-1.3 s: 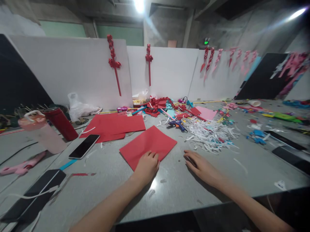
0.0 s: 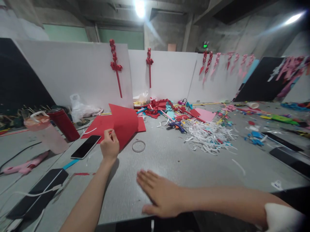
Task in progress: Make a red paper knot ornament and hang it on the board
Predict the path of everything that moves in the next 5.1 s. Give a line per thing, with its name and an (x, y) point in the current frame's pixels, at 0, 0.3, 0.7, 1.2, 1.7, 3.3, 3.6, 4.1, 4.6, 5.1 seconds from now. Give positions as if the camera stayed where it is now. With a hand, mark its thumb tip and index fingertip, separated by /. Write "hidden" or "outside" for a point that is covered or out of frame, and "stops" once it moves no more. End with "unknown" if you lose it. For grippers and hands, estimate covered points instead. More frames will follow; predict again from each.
red paper sheet: (123, 126) (118, 130) (117, 130) (119, 131) (120, 130) (121, 131) (122, 131) (124, 131) (127, 131) (128, 130)
yellow utility knife: hidden hidden hidden hidden hidden (174, 139) (173, 146) (174, 144) (172, 140) (175, 138)
left hand: (113, 131)/(113, 130) (107, 131)/(106, 130) (108, 131)/(107, 130) (109, 131)/(108, 130) (111, 131)/(110, 131) (116, 133)/(116, 132) (116, 133)/(116, 133) (117, 134)/(117, 133) stops
right hand: (144, 214)/(137, 179) outside (164, 150)/(161, 139) (167, 147)/(165, 140) (170, 164)/(162, 162) (175, 141)/(172, 137) (174, 149)/(171, 145) (173, 145)/(171, 144) (173, 141)/(172, 143) (176, 140)/(177, 143)

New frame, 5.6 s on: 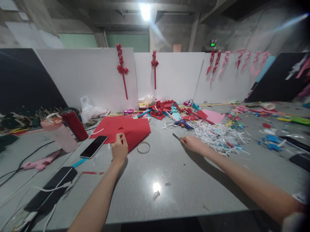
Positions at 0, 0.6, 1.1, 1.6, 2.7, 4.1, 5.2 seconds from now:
yellow utility knife: (182, 140) (175, 142) (169, 159) (167, 157) (166, 163) (148, 138) (179, 147)
left hand: (124, 136)/(124, 135) (127, 136)/(127, 136) (152, 150)/(155, 146) (144, 147)/(148, 147) (162, 163)/(163, 160) (146, 142)/(146, 140) (132, 143)/(130, 138)
right hand: (181, 140)/(183, 144) (177, 145)/(176, 140) (170, 162)/(168, 157) (169, 162)/(167, 157) (180, 143)/(176, 146) unknown

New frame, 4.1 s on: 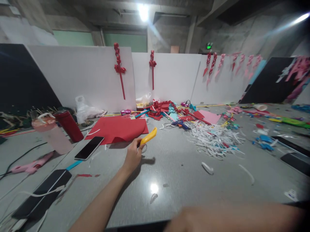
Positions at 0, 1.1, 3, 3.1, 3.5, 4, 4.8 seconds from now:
yellow utility knife: (145, 139) (176, 148) hidden (182, 137) (183, 138) (184, 138) (163, 160)
left hand: (143, 144)/(143, 141) (129, 144)/(127, 139) stops

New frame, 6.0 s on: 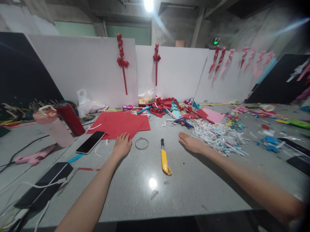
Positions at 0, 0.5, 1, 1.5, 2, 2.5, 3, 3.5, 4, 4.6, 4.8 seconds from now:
yellow utility knife: (164, 157) (164, 157) (164, 157) (164, 157) (164, 157) (164, 157) (169, 160) (195, 178) (192, 169) (188, 158) (182, 149)
left hand: (131, 140)/(129, 135) (131, 140)/(129, 135) (131, 140)/(129, 135) (131, 140)/(129, 135) (131, 140)/(129, 135) (130, 140)/(129, 135) (130, 140)/(129, 135) (130, 140)/(129, 135) (130, 140)/(129, 135) (129, 139)/(130, 135) (125, 135)/(127, 131)
right hand: (179, 140)/(178, 135) (172, 149)/(167, 142) (203, 185)/(211, 191) (187, 171)/(181, 155) (202, 190)/(193, 192) unknown

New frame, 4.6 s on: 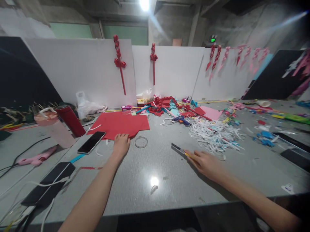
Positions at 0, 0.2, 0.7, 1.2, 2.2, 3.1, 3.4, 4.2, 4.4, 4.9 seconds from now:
red paper sheet: (124, 125) (126, 124) (129, 113) (157, 151) hidden (149, 164) stops
yellow utility knife: (186, 154) (179, 146) (152, 125) (148, 120) stops
left hand: (128, 138)/(129, 135) (124, 135)/(126, 131) (108, 127)/(110, 127) (139, 137)/(139, 136) unknown
right hand: (189, 159)/(183, 151) (181, 150)/(176, 142) (154, 125)/(152, 121) (168, 123)/(164, 131) (195, 134)/(195, 136) (175, 147)/(174, 148) (203, 133)/(205, 128) (205, 143)/(203, 139) (204, 134)/(205, 131) (197, 127)/(198, 124)

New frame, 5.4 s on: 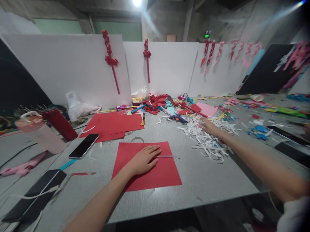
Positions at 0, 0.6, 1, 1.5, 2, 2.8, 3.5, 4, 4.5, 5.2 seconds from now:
right hand: (199, 124)/(198, 119) (189, 135)/(186, 128) (193, 128)/(192, 125) (204, 115)/(203, 115) (214, 132)/(218, 129) (217, 130)/(218, 128) (212, 118)/(213, 116) unknown

